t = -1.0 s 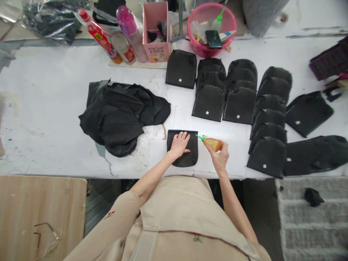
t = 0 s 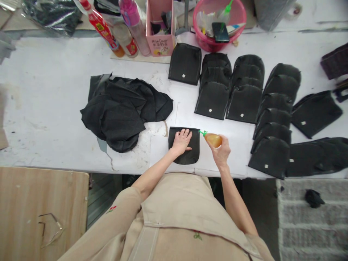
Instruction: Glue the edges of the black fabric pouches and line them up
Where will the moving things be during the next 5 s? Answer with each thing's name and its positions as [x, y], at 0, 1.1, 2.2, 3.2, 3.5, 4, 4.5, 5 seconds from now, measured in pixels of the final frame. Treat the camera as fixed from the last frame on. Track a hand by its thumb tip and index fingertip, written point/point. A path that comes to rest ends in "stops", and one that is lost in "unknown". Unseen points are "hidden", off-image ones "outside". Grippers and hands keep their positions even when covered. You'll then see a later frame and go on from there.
glue bottle with green nozzle: [213, 140] [213, 155] [214, 169] [211, 175] stops
right hand: [209, 140]/[218, 135] [209, 155]/[218, 151] [209, 169]/[219, 164] [207, 175]/[216, 171] stops

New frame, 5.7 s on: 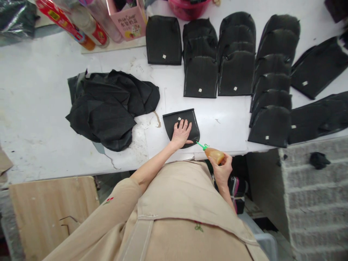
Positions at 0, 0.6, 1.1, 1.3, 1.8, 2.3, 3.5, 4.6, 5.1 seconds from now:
glue bottle with green nozzle: [215, 155] [212, 156] [213, 154] [213, 155] [213, 156] [214, 155] [210, 156] [208, 157] [205, 158]
right hand: [209, 157]/[220, 153] [207, 156]/[217, 152] [208, 155]/[219, 151] [208, 156]/[219, 151] [208, 156]/[219, 153] [208, 156]/[219, 153] [204, 158]/[215, 153] [202, 159]/[213, 154] [200, 160]/[210, 154]

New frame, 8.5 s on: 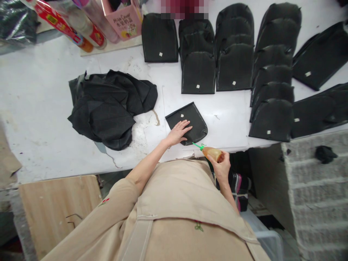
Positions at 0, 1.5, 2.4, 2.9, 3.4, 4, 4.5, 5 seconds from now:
glue bottle with green nozzle: [213, 154] [223, 155] [221, 158] [217, 158] [216, 158] stops
left hand: [185, 139]/[192, 128] [194, 138]/[195, 125] [197, 142]/[196, 124] [197, 142]/[196, 125] [199, 142]/[199, 128] stops
right hand: [208, 155]/[218, 151] [222, 156]/[227, 156] [216, 158]/[228, 156] [211, 159]/[224, 155] [210, 158]/[223, 156] [210, 160]/[216, 154] stops

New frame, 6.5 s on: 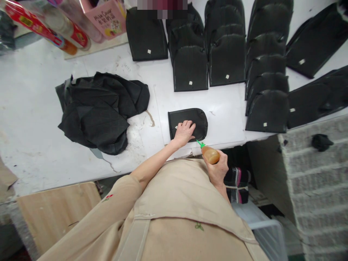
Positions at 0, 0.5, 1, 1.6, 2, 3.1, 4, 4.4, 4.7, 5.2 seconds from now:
black fabric pouch with white sticker: [188, 125] [188, 125] [188, 125] [188, 126] [189, 125] [189, 125] [189, 127] [189, 127] [192, 128] [198, 128]
glue bottle with green nozzle: [210, 154] [208, 154] [206, 155] [201, 155] [198, 154] [197, 155] [215, 155] [220, 152] [223, 153] [243, 152]
left hand: [193, 137]/[195, 125] [193, 136]/[194, 125] [195, 135]/[195, 125] [190, 134]/[194, 125] [190, 135]/[194, 125] [190, 135]/[194, 125] [186, 129]/[188, 126] [173, 132]/[171, 132] [176, 133]/[174, 135] [189, 134]/[187, 128]
right hand: [204, 155]/[215, 150] [203, 155]/[214, 150] [200, 156]/[212, 151] [196, 157]/[207, 152] [192, 157]/[202, 151] [191, 157]/[200, 150] [218, 155]/[216, 150] [229, 152]/[223, 149] [232, 152]/[225, 149] [253, 154]/[243, 149]

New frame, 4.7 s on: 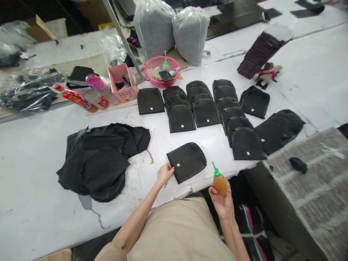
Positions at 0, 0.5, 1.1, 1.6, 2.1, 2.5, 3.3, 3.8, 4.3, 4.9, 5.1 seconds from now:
black fabric pouch with white sticker: [187, 162] [193, 161] [213, 118] [209, 121] stops
glue bottle with green nozzle: [220, 183] [236, 181] [254, 170] [256, 170] [250, 164] [243, 154] [210, 162] [206, 166] [203, 166] stops
left hand: [173, 168]/[171, 171] [185, 168]/[183, 162] [214, 126]/[211, 122] [213, 134]/[208, 130] [214, 135]/[212, 132] [216, 149]/[213, 151] [145, 152]/[140, 147] [141, 157]/[144, 154] [140, 160]/[140, 155] [128, 154]/[131, 153] [121, 154]/[124, 154]
right hand: [227, 182]/[220, 180] [245, 181]/[236, 178] [263, 170]/[254, 168] [264, 169]/[255, 168] [258, 162]/[249, 162] [250, 152]/[243, 151] [213, 159]/[211, 158] [209, 164]/[207, 163] [204, 163]/[203, 162] [206, 162]/[205, 162] [207, 162]/[205, 161]

